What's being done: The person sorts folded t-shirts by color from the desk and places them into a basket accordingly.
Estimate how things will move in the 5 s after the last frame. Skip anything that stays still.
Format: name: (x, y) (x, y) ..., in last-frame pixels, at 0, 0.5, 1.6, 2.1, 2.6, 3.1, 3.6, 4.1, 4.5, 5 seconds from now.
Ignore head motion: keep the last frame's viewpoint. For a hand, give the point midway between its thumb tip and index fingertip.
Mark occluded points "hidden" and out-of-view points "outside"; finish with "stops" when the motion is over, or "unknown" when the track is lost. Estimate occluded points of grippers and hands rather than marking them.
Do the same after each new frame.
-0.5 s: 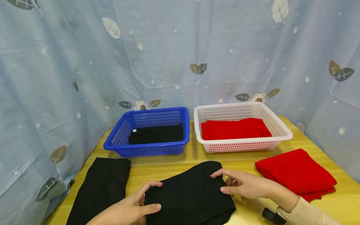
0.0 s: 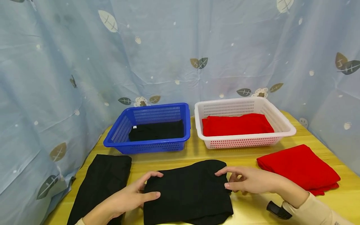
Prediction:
folded black t-shirt: (188, 193) (186, 192) (185, 185) (180, 176) (170, 160) (160, 139) (151, 125) (148, 120) (148, 121) (153, 130)
left hand: (159, 185) (161, 182) (162, 175) (156, 166) (147, 150) (138, 131) (132, 116) (129, 112) (129, 115) (129, 119)
right hand: (220, 182) (212, 176) (210, 168) (208, 160) (202, 146) (189, 129) (176, 116) (168, 112) (166, 112) (174, 111)

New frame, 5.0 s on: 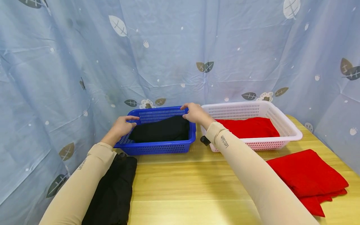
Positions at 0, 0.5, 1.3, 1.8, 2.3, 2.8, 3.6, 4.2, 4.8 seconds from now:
folded black t-shirt: (111, 189) (111, 189) (111, 189) (111, 189) (111, 189) (111, 189) (114, 190) (126, 189) (141, 190)
left hand: (135, 120) (136, 121) (134, 124) (122, 136) (105, 159) (96, 180) (103, 188) (115, 187) (130, 185)
right hand: (179, 113) (179, 114) (173, 117) (156, 127) (135, 150) (126, 168) (128, 177) (140, 186) (154, 193)

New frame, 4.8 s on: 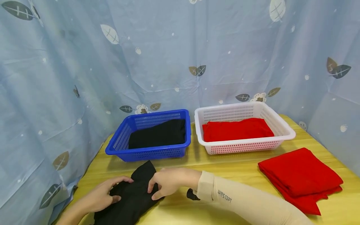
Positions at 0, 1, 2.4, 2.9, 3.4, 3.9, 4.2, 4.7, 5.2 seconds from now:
folded black t-shirt: (131, 195) (148, 193) (151, 191) (158, 191) (163, 188) (166, 188) (166, 184) (164, 173) (161, 154)
left hand: (125, 191) (134, 177) (132, 193) (140, 192) (146, 189) (149, 188) (149, 183) (144, 172) (140, 153)
right hand: (149, 199) (172, 192) (162, 184) (170, 185) (174, 184) (178, 185) (179, 181) (178, 171) (175, 151)

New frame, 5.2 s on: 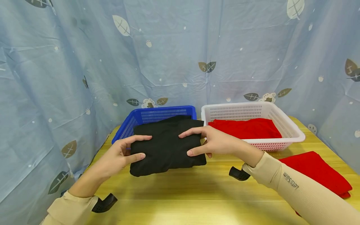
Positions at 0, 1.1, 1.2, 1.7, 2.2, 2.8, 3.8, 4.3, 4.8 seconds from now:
folded black t-shirt: (168, 149) (161, 121) (161, 121) (161, 121) (162, 126) stops
left hand: (147, 146) (143, 117) (143, 117) (143, 118) (142, 118) (151, 119) (185, 132) (213, 153) (233, 172)
right hand: (182, 146) (169, 116) (169, 116) (168, 116) (174, 116) (181, 113) (209, 120) (239, 130) (272, 151)

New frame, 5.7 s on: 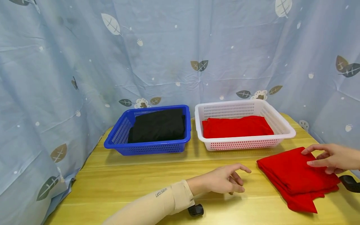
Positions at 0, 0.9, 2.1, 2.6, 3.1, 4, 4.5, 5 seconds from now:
folded red t-shirt: (299, 175) (275, 183) (221, 181) (212, 182) (211, 182) (211, 170) (219, 156) (227, 140)
left hand: (246, 183) (248, 183) (202, 170) (197, 174) (196, 176) (195, 166) (199, 150) (206, 133)
right hand: (305, 159) (280, 164) (235, 173) (222, 176) (219, 176) (219, 166) (227, 152) (235, 134)

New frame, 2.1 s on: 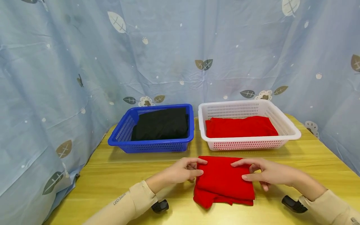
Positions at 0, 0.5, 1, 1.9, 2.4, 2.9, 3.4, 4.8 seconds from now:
folded red t-shirt: (225, 180) (214, 181) (214, 181) (214, 169) (222, 155) (231, 139) (237, 126) (241, 119)
left hand: (205, 170) (199, 174) (199, 175) (197, 165) (202, 149) (209, 133) (218, 120) (225, 116)
right hand: (237, 173) (225, 175) (221, 176) (222, 165) (230, 152) (239, 133) (245, 120) (250, 114)

